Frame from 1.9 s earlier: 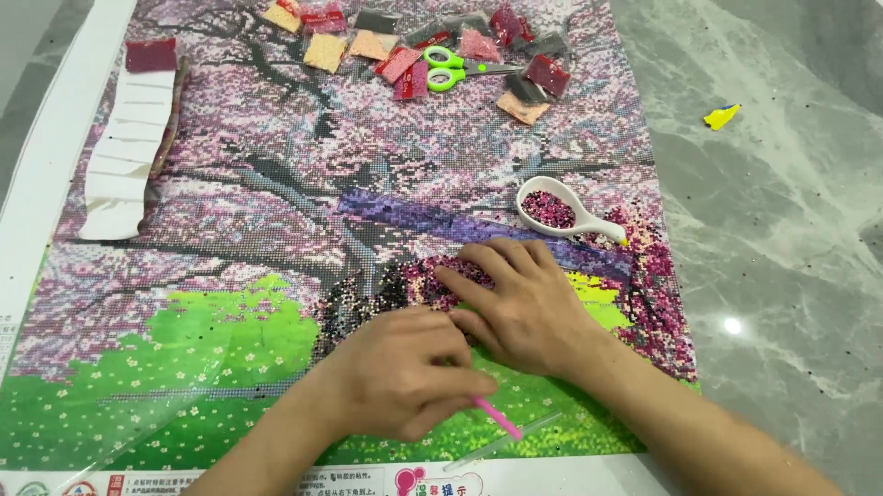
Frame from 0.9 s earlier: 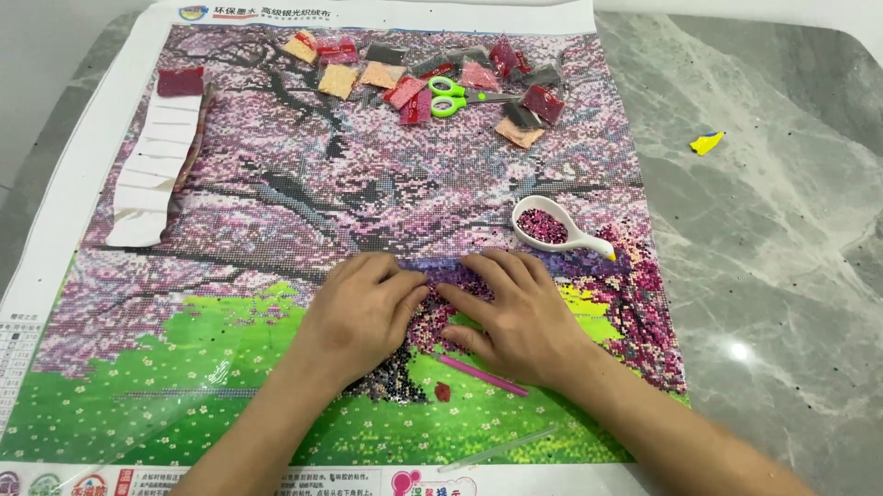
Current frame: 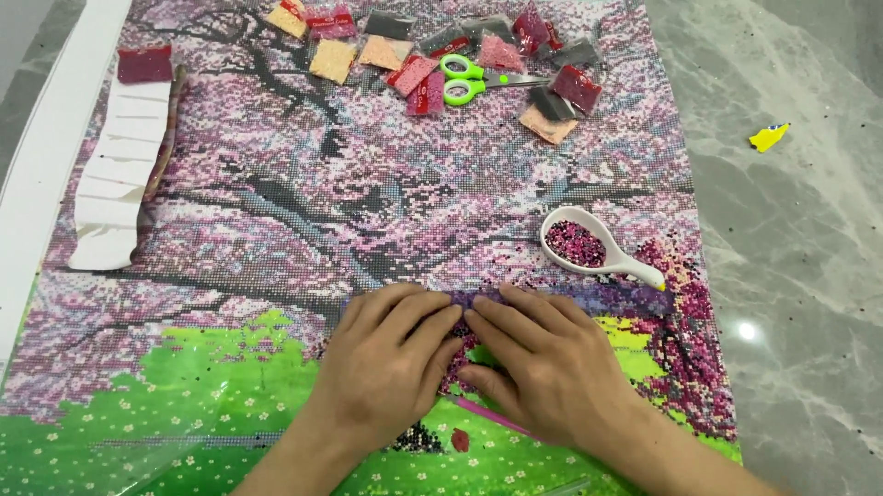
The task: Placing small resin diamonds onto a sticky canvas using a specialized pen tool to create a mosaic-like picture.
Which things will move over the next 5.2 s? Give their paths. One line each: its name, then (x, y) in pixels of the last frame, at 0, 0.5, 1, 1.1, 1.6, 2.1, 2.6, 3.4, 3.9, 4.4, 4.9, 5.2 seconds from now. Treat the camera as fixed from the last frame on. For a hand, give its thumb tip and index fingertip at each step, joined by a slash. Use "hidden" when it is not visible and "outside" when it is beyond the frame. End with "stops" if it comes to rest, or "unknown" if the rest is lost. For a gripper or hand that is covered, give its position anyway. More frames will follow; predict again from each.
pink diamond painting pen: (494, 416) (494, 416) (494, 416) (494, 416) (503, 434) (489, 446) (439, 454) (430, 427) (432, 424) (429, 415) (402, 359) (362, 306)
translucent blue ruler: (497, 302) (504, 304) (503, 312) (506, 315) stops
left hand: (455, 340)/(455, 309) (444, 335)/(446, 311) (463, 364)/(465, 346) (481, 411)/(477, 394) (479, 416)/(474, 411) (480, 423)/(483, 414) (483, 442)/(475, 435) (470, 426)/(460, 428) (471, 421)/(460, 426) (471, 417)/(469, 416) (452, 376)/(422, 360) (418, 314)/(409, 297)
right hand: (458, 372)/(466, 315) (459, 373)/(467, 317) (466, 365)/(470, 319) (477, 349)/(485, 325) (520, 329)/(518, 323) (524, 327)/(518, 323) (515, 358)/(503, 354) (507, 360)/(494, 359) (506, 362)/(492, 363) (507, 355)/(491, 358) (567, 329)/(509, 333) (496, 341)/(491, 289)

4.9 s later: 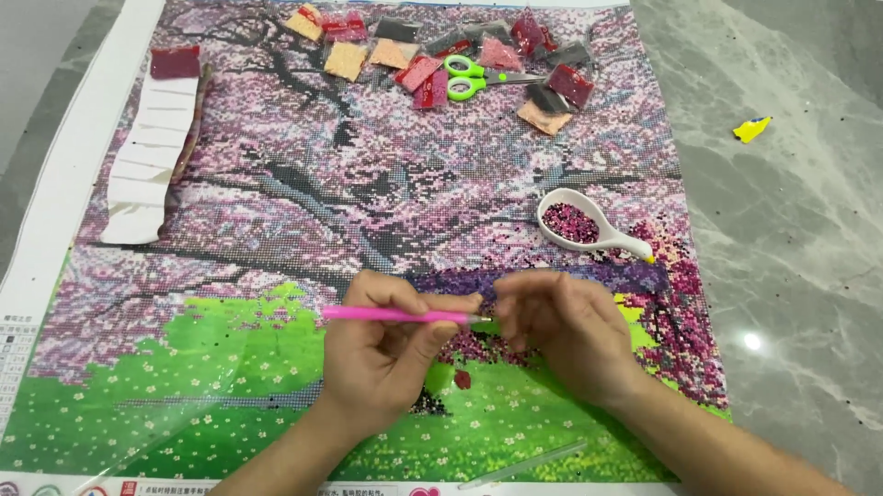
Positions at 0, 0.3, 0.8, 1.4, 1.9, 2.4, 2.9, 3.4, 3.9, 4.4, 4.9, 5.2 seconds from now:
pink diamond painting pen: (403, 316) (366, 269) (396, 267) (428, 283) (434, 285) (417, 267) (407, 268) (410, 272) stops
translucent blue ruler: (508, 281) (505, 278) (509, 300) (494, 308) stops
left hand: (448, 323)/(421, 309) (418, 273)/(410, 258) (427, 269)/(434, 250) (445, 287)/(462, 259) (448, 287)/(466, 262) (440, 273)/(450, 255) (434, 273)/(446, 256) (436, 277)/(446, 259) stops
right hand: (555, 285)/(502, 293) (491, 306)/(487, 258) (478, 335)/(470, 295) (470, 308)/(484, 261) (464, 319)/(476, 261) (462, 326)/(473, 259) (467, 324)/(474, 258) (466, 324)/(473, 256) (468, 324)/(475, 259) (469, 324)/(475, 258) (472, 319)/(479, 262) (484, 301)/(492, 295)

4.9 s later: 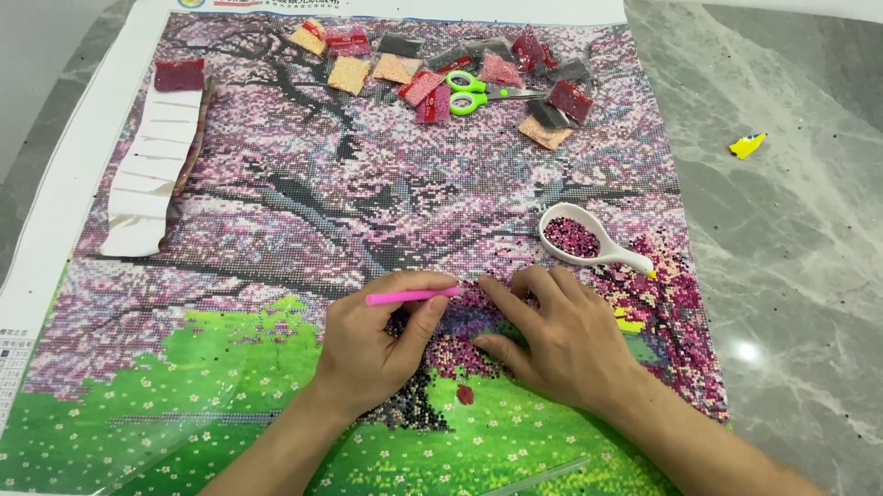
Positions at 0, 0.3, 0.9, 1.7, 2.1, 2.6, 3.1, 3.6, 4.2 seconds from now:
right hand: (477, 337)/(484, 280) (489, 319)/(497, 314) (490, 314)/(498, 311) (472, 340)/(487, 280) stops

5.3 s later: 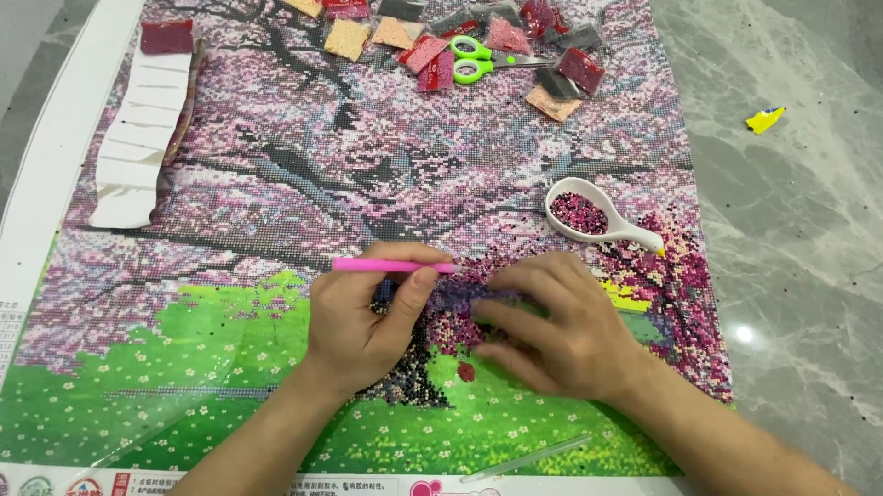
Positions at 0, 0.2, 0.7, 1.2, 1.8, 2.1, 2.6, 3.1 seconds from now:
pink diamond painting pen: (396, 266) (393, 264) (395, 266) (397, 268) (398, 269) (401, 271) (402, 271) (437, 317)
left hand: (426, 272)/(443, 260) (425, 271)/(439, 261) (427, 273)/(441, 262) (428, 274)/(442, 264) (429, 275)/(444, 266) (431, 278)/(445, 266) (433, 280)/(447, 268) (466, 321)/(475, 306)
right hand: (467, 358)/(476, 311) (460, 393)/(458, 359) (463, 386)/(454, 352) (463, 419)/(479, 398) (492, 421)/(480, 421) (501, 410)/(482, 428) (486, 430)/(486, 439) (495, 335)/(494, 307)

